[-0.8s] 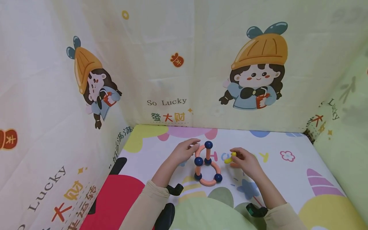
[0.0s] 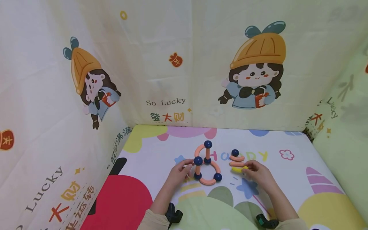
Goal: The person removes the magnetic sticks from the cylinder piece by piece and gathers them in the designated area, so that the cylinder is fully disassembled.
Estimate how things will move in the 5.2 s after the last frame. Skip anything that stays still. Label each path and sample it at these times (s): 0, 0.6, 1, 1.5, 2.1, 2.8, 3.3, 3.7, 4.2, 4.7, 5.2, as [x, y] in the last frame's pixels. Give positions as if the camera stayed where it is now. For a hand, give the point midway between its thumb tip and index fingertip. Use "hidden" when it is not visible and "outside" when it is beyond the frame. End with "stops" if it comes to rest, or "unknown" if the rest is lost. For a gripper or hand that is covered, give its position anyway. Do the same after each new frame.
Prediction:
left hand: [193, 165] [198, 172] [198, 175] [199, 175] [199, 175] [199, 175] [192, 158] [198, 144] [203, 145] stops
right hand: [244, 169] [244, 170] [244, 169] [244, 169] [225, 169] [215, 176] [216, 169] [205, 162] [197, 161] stops

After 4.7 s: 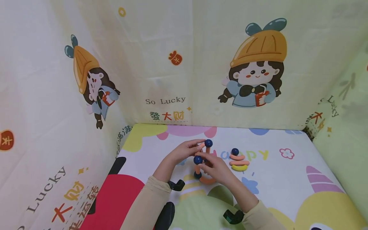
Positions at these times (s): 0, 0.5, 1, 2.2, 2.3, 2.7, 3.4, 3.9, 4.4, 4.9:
dark blue magnetic ball: [198, 160] [198, 160] [198, 160] [198, 159] [198, 159] [197, 159] [185, 147] [183, 147] stops
left hand: [204, 145] [204, 146] [201, 145] [200, 160] [200, 160] [200, 159] [189, 147] [184, 147] stops
right hand: [197, 162] [197, 161] [204, 163] [216, 174] stops

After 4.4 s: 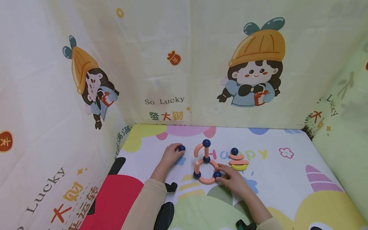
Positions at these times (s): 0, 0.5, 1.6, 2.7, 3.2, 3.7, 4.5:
pink straight magnetic stick: [197, 167] [197, 167] [197, 167] [197, 168] [195, 171] [195, 169] [182, 158]
left hand: [183, 149] [183, 149] [188, 156] [199, 171] [198, 172] [199, 172] [180, 160]

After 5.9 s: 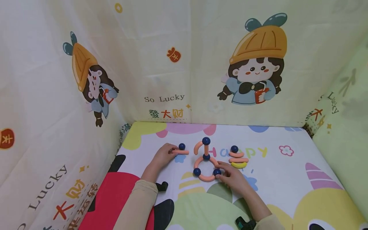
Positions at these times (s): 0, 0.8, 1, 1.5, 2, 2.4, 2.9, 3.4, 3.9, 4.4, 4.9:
pink curved magnetic stick: [197, 146] [197, 146] [197, 146] [198, 146] [198, 146] [196, 147] [191, 152] [183, 158] stops
left hand: [178, 152] [184, 145] [191, 143] [203, 144] [204, 144] [201, 145] [192, 148] [181, 154] [176, 156] stops

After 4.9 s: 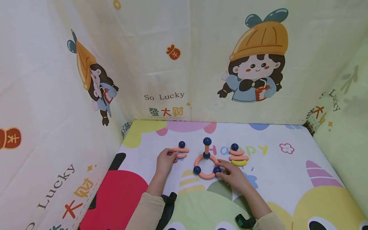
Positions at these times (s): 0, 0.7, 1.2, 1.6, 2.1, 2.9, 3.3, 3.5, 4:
dark blue magnetic ball: [207, 141] [207, 141] [207, 141] [207, 141] [207, 141] [208, 140] [206, 138] [201, 136] [189, 134]
left hand: [175, 153] [175, 153] [182, 149] [198, 143] [208, 141] [212, 140] [209, 137] [205, 135] [191, 134]

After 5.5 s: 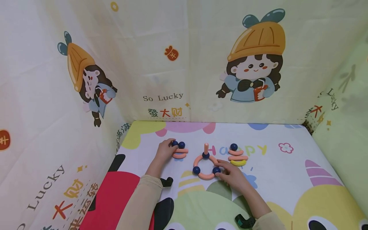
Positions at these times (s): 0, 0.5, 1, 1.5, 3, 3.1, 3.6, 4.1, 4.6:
pink straight magnetic stick: [206, 148] [206, 148] [206, 148] [206, 148] [206, 147] [206, 147] [199, 145] [190, 152] [182, 159]
left hand: [176, 144] [176, 144] [180, 140] [202, 149] [209, 150] [208, 149] [199, 149] [188, 156] [182, 161]

